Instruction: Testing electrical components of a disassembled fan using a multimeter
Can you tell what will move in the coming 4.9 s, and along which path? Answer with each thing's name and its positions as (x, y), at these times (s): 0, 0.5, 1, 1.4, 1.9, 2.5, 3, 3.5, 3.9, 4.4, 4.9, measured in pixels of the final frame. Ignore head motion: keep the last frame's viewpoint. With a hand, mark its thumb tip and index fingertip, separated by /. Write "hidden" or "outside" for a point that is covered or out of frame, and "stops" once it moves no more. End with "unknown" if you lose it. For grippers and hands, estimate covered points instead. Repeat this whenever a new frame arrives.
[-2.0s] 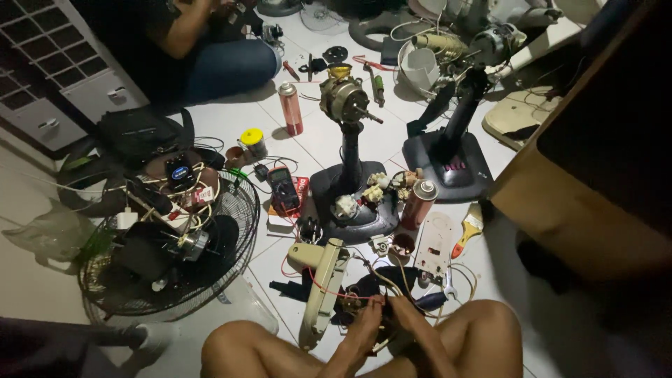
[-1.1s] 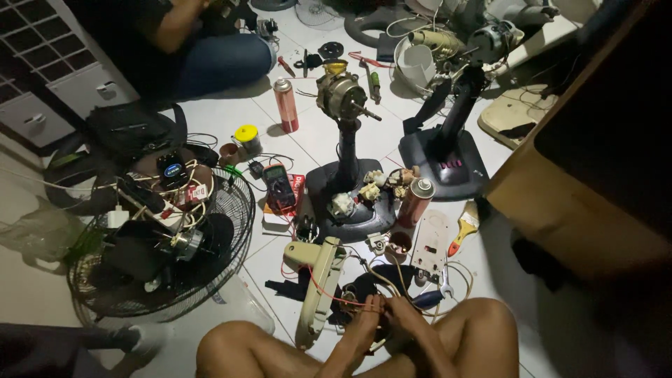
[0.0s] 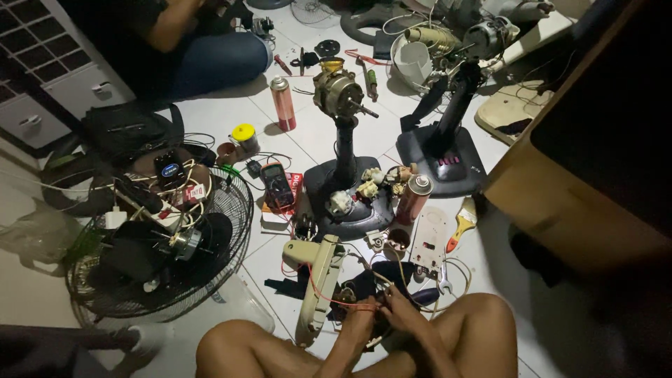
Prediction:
left hand: (376, 307)/(377, 310) (372, 308)/(380, 309) (370, 323)/(377, 314) (372, 314)/(379, 312) (377, 317)/(383, 311) (367, 322)/(376, 318) (374, 320)/(378, 317) (371, 311)/(377, 312) (367, 319)/(377, 301) (369, 313)/(374, 304) (373, 303)/(380, 313)

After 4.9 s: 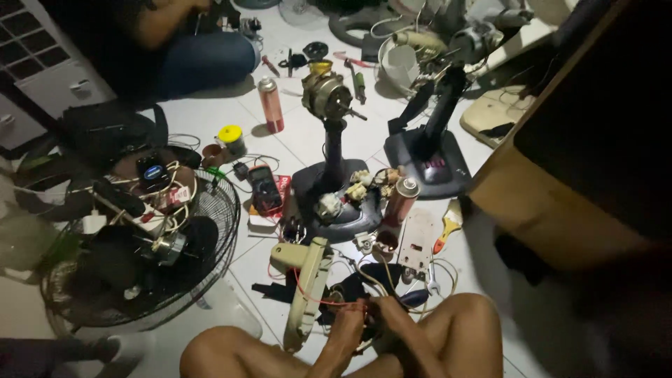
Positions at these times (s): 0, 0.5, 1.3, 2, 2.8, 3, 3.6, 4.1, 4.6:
left hand: (361, 304)/(369, 313) (362, 316)/(364, 309) (358, 317)/(361, 297) (358, 312)/(358, 293) (357, 320)/(357, 295) (359, 320)/(360, 297) (358, 320)/(358, 292) (358, 316)/(363, 299) (358, 317)/(364, 303)

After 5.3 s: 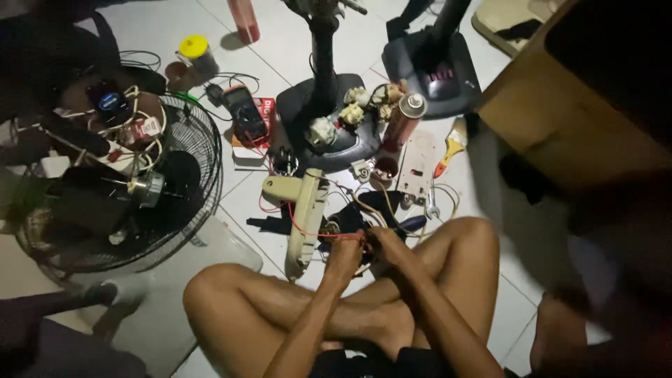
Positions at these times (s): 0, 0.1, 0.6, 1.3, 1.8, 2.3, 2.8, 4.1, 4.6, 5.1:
red multimeter probe: (353, 236) (354, 235) (350, 238) (349, 237) (356, 295) (232, 275) (201, 248) (357, 247) (356, 245) (363, 240)
black multimeter probe: hidden hidden hidden (376, 235) (427, 187) (429, 209) (429, 208) (381, 236) (390, 230) (390, 234)
left hand: (360, 246)/(363, 234) (361, 246)/(364, 233) (361, 242)/(362, 240) (363, 246)/(362, 239) (377, 324)/(366, 312) (249, 260)/(250, 252) (213, 245)/(210, 243) (373, 272)/(370, 264) (376, 262)/(368, 240) (372, 256)/(364, 238)
right hand: (368, 224)/(366, 233) (371, 234)/(367, 233) (372, 243)/(366, 236) (369, 238)/(367, 230) (409, 201)/(406, 191) (425, 226)/(412, 219) (427, 227)/(413, 217) (361, 254)/(375, 244) (365, 244)/(383, 233) (374, 235)/(379, 234)

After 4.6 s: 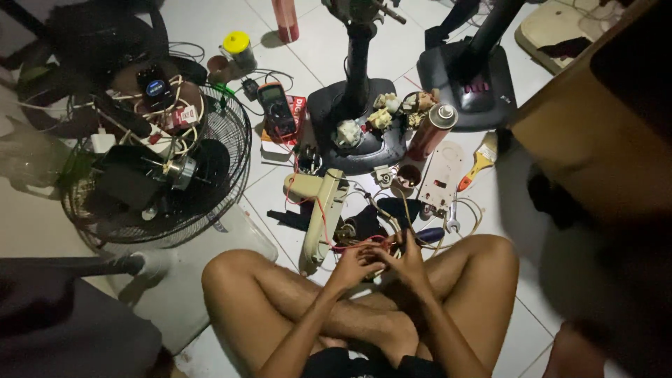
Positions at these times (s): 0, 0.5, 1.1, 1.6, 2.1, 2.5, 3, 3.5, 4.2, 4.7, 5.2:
red multimeter probe: (368, 249) (376, 246) (363, 243) (361, 241) (342, 231) (339, 232) (340, 233) (336, 233) (341, 233) (334, 234) (329, 231)
black multimeter probe: (403, 238) (403, 242) (394, 244) (385, 251) (424, 235) (417, 230) (415, 231) (419, 231) (393, 241) (405, 238) (368, 231)
left hand: (386, 268)/(381, 245) (383, 262)/(377, 243) (366, 240)/(363, 235) (362, 237)/(358, 237) (347, 235)/(338, 230) (351, 236)/(341, 228) (349, 233)/(345, 229) (346, 233)/(344, 230) (351, 237)/(351, 235) (343, 234)/(342, 231) (338, 231)/(338, 227)
right hand: (377, 250)/(396, 241) (387, 241)/(393, 241) (377, 243)/(380, 247) (369, 254)/(369, 249) (405, 223)/(399, 224) (403, 225)/(402, 219) (422, 219)/(413, 216) (395, 227)/(399, 221) (381, 240)/(377, 233) (391, 233)/(387, 227) (355, 234)/(355, 227)

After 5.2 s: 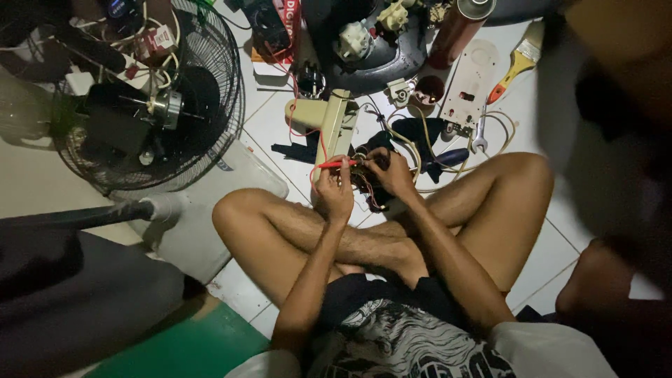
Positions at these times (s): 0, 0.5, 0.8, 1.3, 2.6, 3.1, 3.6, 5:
red multimeter probe: (336, 164) (349, 165) (354, 165) stops
black multimeter probe: (380, 160) (414, 160) (404, 157) (410, 152) (400, 154) stops
small fan motor with wire bundle: (365, 166) (385, 169) (382, 164) stops
left hand: (345, 162)/(345, 159) (359, 164)/(359, 159) (366, 166)/(365, 160) stops
right hand: (366, 163)/(366, 155) (398, 167)/(399, 157) (389, 160)/(397, 154) (400, 156)/(398, 156) (389, 156)/(387, 154) stops

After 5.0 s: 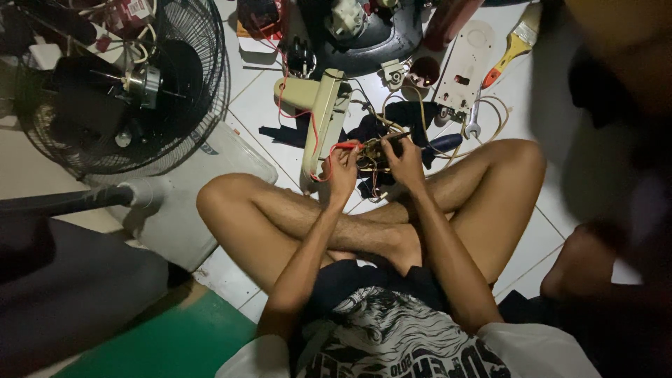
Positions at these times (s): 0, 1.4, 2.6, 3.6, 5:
red multimeter probe: (348, 145) (347, 143) (349, 141) (353, 140) (363, 134)
black multimeter probe: (397, 136) (395, 134) (395, 134) (384, 143) (383, 133)
left hand: (358, 148)/(358, 139) (359, 144)/(356, 140) (358, 145)/(357, 141) (362, 146)/(360, 143) (371, 141)/(372, 138)

